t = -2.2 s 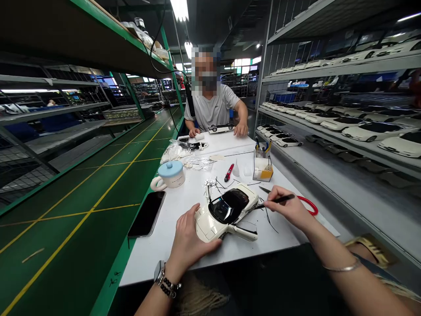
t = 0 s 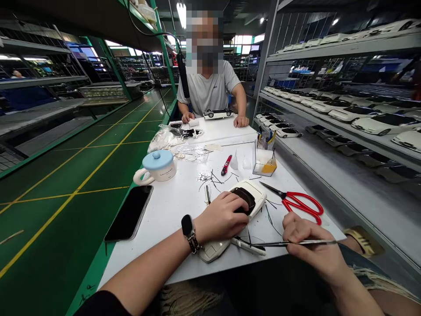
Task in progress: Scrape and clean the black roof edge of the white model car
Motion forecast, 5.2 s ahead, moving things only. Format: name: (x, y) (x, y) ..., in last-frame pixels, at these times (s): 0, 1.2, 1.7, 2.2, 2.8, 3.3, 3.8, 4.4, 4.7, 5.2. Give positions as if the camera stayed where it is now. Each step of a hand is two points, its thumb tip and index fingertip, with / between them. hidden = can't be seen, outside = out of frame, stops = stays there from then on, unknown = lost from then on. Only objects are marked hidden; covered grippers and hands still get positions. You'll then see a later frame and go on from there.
black metal tweezers: (294, 243) (283, 237) (270, 184) (220, 170) (238, 167) (283, 195) (276, 211) (252, 220) stops
left hand: (246, 222)/(248, 224) (245, 218)/(249, 217) (248, 230)/(248, 231) (249, 232)/(249, 234) (246, 226)/(246, 228) (239, 202)/(237, 206) (236, 202)/(235, 207) (235, 203)/(232, 208) stops
right hand: (288, 247)/(297, 247) (282, 229)/(292, 240) (258, 186)/(266, 185) (212, 174)/(219, 174) (231, 166)/(240, 168) (271, 194)/(283, 197) (265, 211)/(273, 215) (259, 230)/(259, 236) (265, 237)/(261, 246) (262, 233)/(263, 242)

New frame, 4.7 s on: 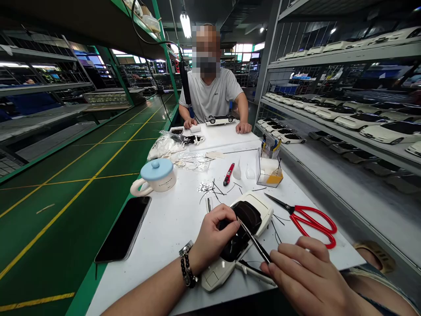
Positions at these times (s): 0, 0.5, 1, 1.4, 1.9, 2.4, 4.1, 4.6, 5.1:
white model car with black roof: (239, 233) (239, 233) (239, 233) (240, 231) (240, 229) (240, 229) hidden hidden (243, 225)
black metal tweezers: (261, 248) (261, 247) (288, 250) (289, 237) (295, 253) (295, 253) hidden hidden hidden
left hand: (242, 222)/(238, 229) (241, 224)/(239, 232) (243, 228)/(240, 234) (247, 238)/(253, 242) stops
right hand: (279, 272)/(274, 281) (274, 264)/(276, 275) (283, 250)/(288, 254) (294, 230)/(301, 244) (298, 244)/(310, 264) (297, 246)/(309, 266) outside unknown

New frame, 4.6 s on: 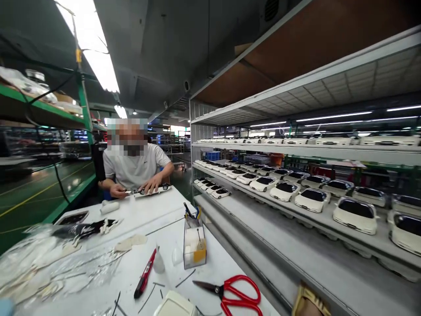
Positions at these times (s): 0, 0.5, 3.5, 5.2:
red-handled scissors: (232, 294) (232, 294) hidden (231, 308)

